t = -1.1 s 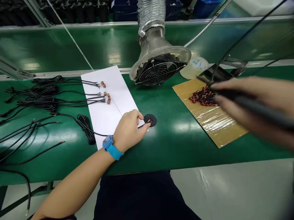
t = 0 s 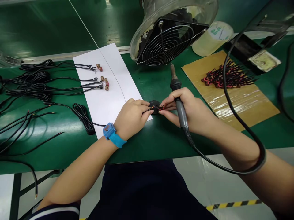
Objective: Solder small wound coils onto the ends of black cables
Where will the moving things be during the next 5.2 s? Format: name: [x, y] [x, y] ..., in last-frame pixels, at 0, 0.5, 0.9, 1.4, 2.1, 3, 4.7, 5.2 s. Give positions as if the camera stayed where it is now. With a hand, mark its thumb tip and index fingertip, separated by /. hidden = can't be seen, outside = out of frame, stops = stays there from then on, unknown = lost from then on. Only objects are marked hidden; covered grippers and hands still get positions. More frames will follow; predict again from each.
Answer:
soldering iron: [180, 106] [197, 100] [199, 103] [197, 107] [191, 104] [195, 104] [186, 108] [201, 94]
coiled black cable: [84, 119] [84, 119] [82, 119] [83, 119] [82, 119] [82, 119] [84, 119] [85, 127]
small wound coil with leads: [162, 107] [169, 103] [171, 106] [174, 107] [172, 107] [171, 105] [168, 108] [173, 109]
thin solder wire: [102, 54] [98, 53] [92, 46] [98, 52] [101, 42] [94, 47] [93, 46] [11, 25]
left hand: [152, 111]/[153, 111] [155, 113]/[157, 112] [155, 112]/[157, 108] [157, 113]/[159, 108] [152, 111]/[155, 106] [151, 110]/[154, 105] [150, 111]/[152, 105] [83, 111]/[91, 97]
right hand: [162, 113]/[168, 104] [170, 109]/[181, 95] [168, 110]/[169, 101] [166, 111]/[168, 104] [159, 112]/[165, 98] [163, 109]/[169, 97] [161, 112]/[163, 101] [165, 115]/[170, 102]

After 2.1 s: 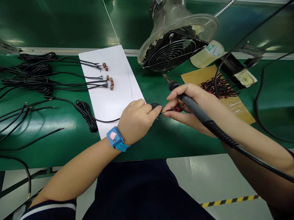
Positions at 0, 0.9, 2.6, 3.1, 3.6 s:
soldering iron: [194, 108] [197, 107] [188, 111] [201, 100] hidden
coiled black cable: [86, 116] [87, 115] [88, 116] [88, 124] outside
thin solder wire: [119, 43] [110, 46] [109, 45] [26, 12] hidden
left hand: [156, 112]/[158, 107] [155, 111]/[157, 106] [153, 112]/[154, 107] [87, 108]/[97, 94] outside

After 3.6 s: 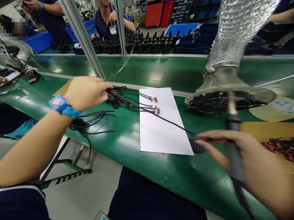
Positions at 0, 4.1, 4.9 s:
coiled black cable: [115, 97] [92, 112] hidden
bundle of black cables: [79, 125] [54, 124] [99, 119]
white tie strip: hidden [80, 128] [115, 125]
left hand: [109, 92]/[111, 89] [89, 126]/[56, 121] [121, 133]/[109, 115]

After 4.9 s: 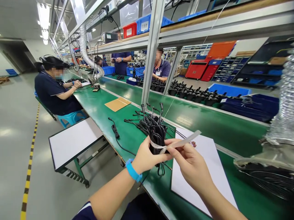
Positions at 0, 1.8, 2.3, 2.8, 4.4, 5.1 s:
bundle of black cables: [156, 137] [171, 116] [162, 132] [159, 124] [116, 126] [120, 131]
white tie strip: [164, 147] [186, 134] [167, 137] [157, 122] [216, 91] [195, 117]
left hand: [173, 157]/[161, 137] [174, 142]/[174, 125] [154, 143]/[163, 123] [162, 139]/[156, 125] [125, 127]/[123, 126] [118, 125]/[116, 123]

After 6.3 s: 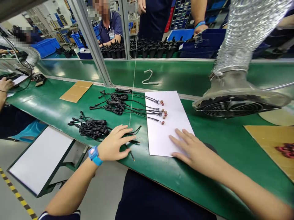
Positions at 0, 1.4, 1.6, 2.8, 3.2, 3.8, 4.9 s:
small wound coil with leads: [163, 123] [161, 110] [162, 110] [165, 111] stops
left hand: [126, 148]/[135, 137] [157, 107]/[157, 109] [159, 110]/[160, 109] [126, 127]/[127, 125] unknown
right hand: [173, 154]/[170, 136] [162, 155]/[159, 138] [161, 155]/[160, 138] unknown

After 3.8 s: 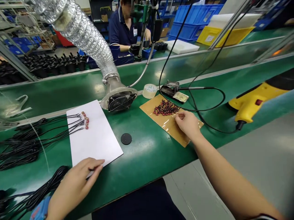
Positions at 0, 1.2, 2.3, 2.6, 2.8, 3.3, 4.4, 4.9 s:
coiled black cable: [48, 186] [50, 185] [55, 177] [53, 180] [52, 180] [52, 181] [51, 183] [43, 188]
small wound coil with leads: [181, 116] [163, 119] [130, 139] stops
left hand: [99, 169]/[103, 162] [109, 145]/[112, 139] [124, 139]/[128, 133] [125, 140]/[128, 135] [126, 140]/[129, 135] [125, 138]/[127, 137] [125, 138]/[126, 141] [105, 137]/[106, 134]
right hand: [177, 117]/[177, 116] [158, 122]/[159, 123] [131, 140]/[132, 138] [130, 140]/[129, 138] [129, 139]/[130, 138] [129, 140]/[129, 138] [134, 135]/[130, 134] [131, 139]/[129, 137]

